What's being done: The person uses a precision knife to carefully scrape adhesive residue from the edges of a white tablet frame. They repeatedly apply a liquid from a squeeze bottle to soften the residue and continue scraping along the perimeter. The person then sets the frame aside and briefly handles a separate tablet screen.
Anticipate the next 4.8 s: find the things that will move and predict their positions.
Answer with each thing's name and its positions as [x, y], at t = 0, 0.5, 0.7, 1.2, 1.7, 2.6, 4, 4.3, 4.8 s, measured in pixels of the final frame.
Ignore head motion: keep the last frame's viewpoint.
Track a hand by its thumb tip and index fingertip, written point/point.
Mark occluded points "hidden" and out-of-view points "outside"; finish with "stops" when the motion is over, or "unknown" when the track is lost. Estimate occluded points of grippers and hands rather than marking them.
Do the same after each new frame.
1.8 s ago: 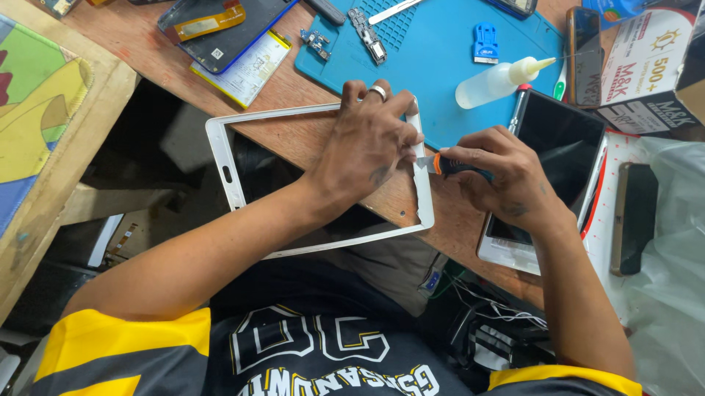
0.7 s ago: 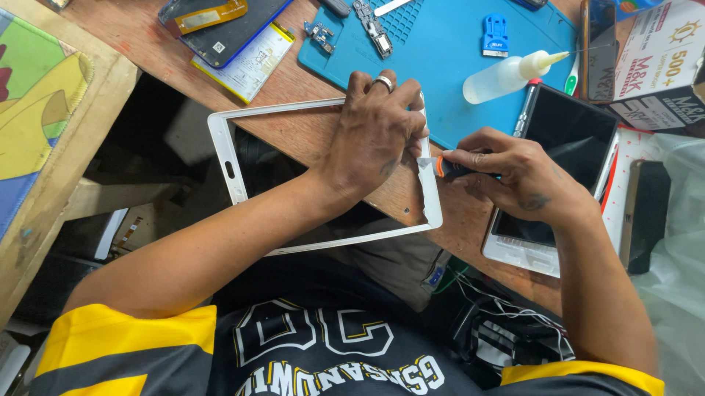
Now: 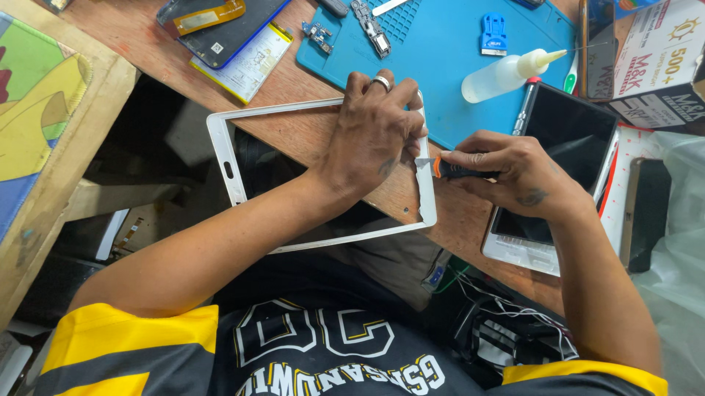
orange and black opener knife: [463, 169] [464, 173] [464, 175] [465, 173] [463, 166] [461, 173] [479, 153] stops
right hand: [458, 188]/[437, 157] [459, 195]/[438, 162] [459, 195]/[438, 162] [457, 192]/[438, 160] [458, 188]/[432, 154] [452, 193]/[430, 158] [455, 168]/[465, 130] [445, 165]/[445, 151] [422, 182]/[437, 163]

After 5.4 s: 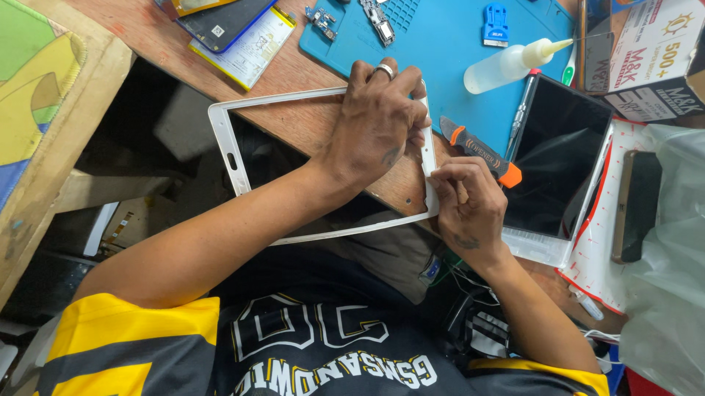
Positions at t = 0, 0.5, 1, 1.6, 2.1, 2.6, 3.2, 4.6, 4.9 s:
white tablet frame: [324, 165] [324, 166] [326, 160] [369, 155] [357, 154] [344, 151] [340, 152] stops
orange and black opener knife: [481, 153] [481, 153] [481, 153] [481, 153] [481, 153] [488, 151] [479, 177] [486, 161] [488, 181]
small white shard: hidden [436, 182] [456, 263] hidden hidden hidden hidden hidden hidden
left hand: [424, 122]/[412, 132] [430, 125]/[417, 133] [434, 137]/[426, 132] [448, 132]/[454, 132] [442, 135]/[454, 124] [441, 130]/[446, 123] [440, 138]/[443, 129] [443, 143]/[437, 130] [441, 142]/[436, 129]
right hand: [433, 174]/[442, 174] [440, 177]/[448, 179] [468, 265]/[469, 259] [508, 295]/[510, 291] [505, 276]/[515, 261] [483, 159]/[499, 126] [487, 184]/[477, 156] [485, 173]/[470, 158] [498, 193]/[478, 172]

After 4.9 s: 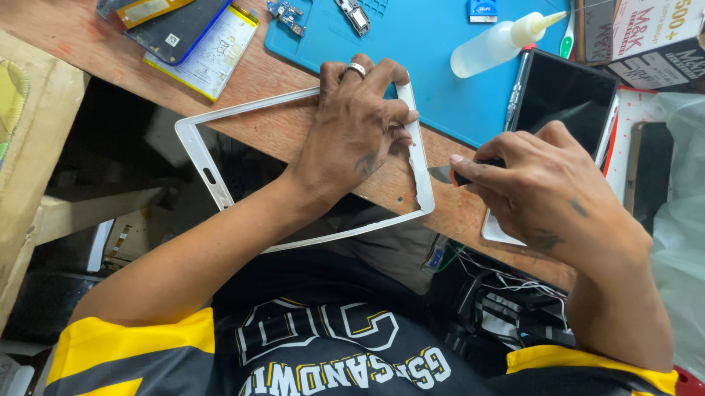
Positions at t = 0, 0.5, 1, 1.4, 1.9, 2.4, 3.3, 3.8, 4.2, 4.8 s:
orange and black opener knife: [474, 173] [472, 172] [469, 177] [462, 176] [465, 172] [464, 176] [462, 158] [468, 148] stops
clear squeeze bottle with needle tip: [495, 47] [495, 47] [495, 47] [495, 47] [495, 47] [495, 47] [495, 47] [495, 47] [490, 48] [491, 206]
right hand: [481, 189]/[458, 169] [477, 196]/[451, 163] [475, 202]/[449, 168] [474, 203]/[451, 165] [467, 182]/[446, 167] [464, 188]/[441, 166] [469, 176]/[430, 161] [469, 169]/[458, 124] [441, 60]/[484, 10] [475, 232]/[485, 182]

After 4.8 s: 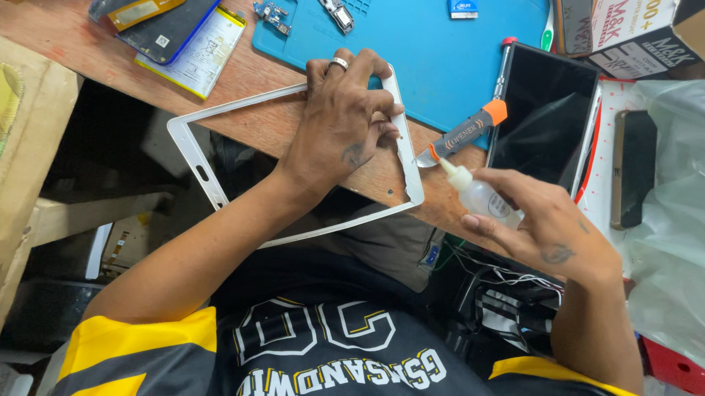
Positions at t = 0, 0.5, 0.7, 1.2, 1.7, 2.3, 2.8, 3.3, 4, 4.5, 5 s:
orange and black opener knife: [463, 134] [463, 134] [463, 134] [463, 134] [463, 134] [463, 134] [463, 134] [459, 140] [449, 139] [451, 162] [457, 181]
clear squeeze bottle with needle tip: [483, 198] [484, 210] [484, 210] [478, 206] [494, 182] [469, 48] stops
right hand: [468, 224]/[476, 176] [471, 230]/[473, 189] [472, 230]/[473, 189] [465, 224]/[466, 186] [481, 203]/[490, 156] [436, 63]/[474, 30] [458, 166]/[449, 130] [453, 165]/[430, 148] [443, 171]/[416, 149] [446, 180]/[423, 152] [444, 197]/[432, 167]

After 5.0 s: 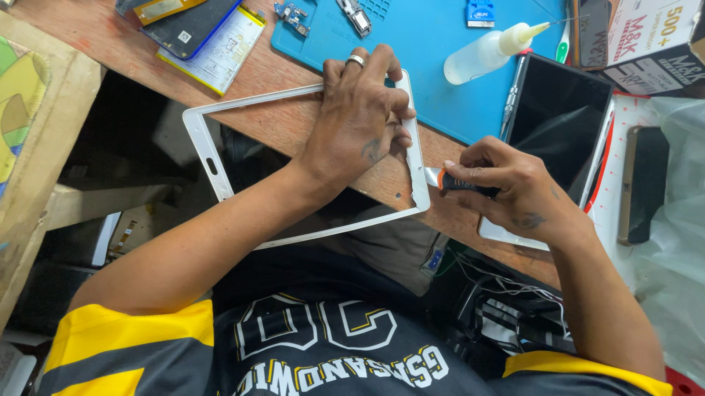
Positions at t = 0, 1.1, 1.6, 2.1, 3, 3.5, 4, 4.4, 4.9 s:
right hand: [454, 202]/[442, 171] [448, 202]/[440, 172] [449, 202]/[439, 174] [444, 201]/[438, 170] [440, 198]/[431, 168] [440, 200]/[433, 167] [439, 199]/[434, 166] [438, 199]/[432, 166] [441, 193]/[427, 163]

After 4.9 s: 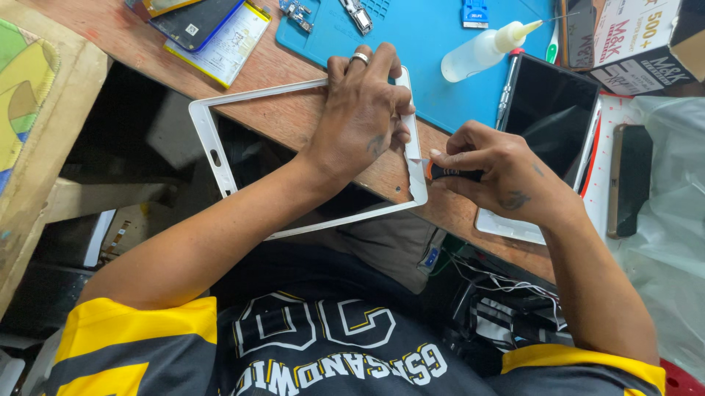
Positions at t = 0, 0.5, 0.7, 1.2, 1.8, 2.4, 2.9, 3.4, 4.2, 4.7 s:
white tablet frame: [308, 154] [309, 153] [309, 152] [309, 152] [310, 154] [308, 152] [306, 151] [306, 152] [304, 153] [322, 145]
orange and black opener knife: [463, 172] [461, 172] [460, 173] [462, 177] [462, 173] [464, 136] [470, 138] stops
small white shard: hidden hidden hidden hidden [418, 174] [418, 174] [418, 174] [417, 170] [407, 208] [487, 285]
right hand: [441, 188]/[428, 158] [442, 185]/[429, 161] [445, 190]/[433, 159] [447, 193]/[429, 161] [445, 190]/[426, 157] [445, 155]/[441, 125] [412, 199]/[421, 157] [407, 186]/[429, 165] [409, 203]/[429, 202] [496, 293]/[499, 283]

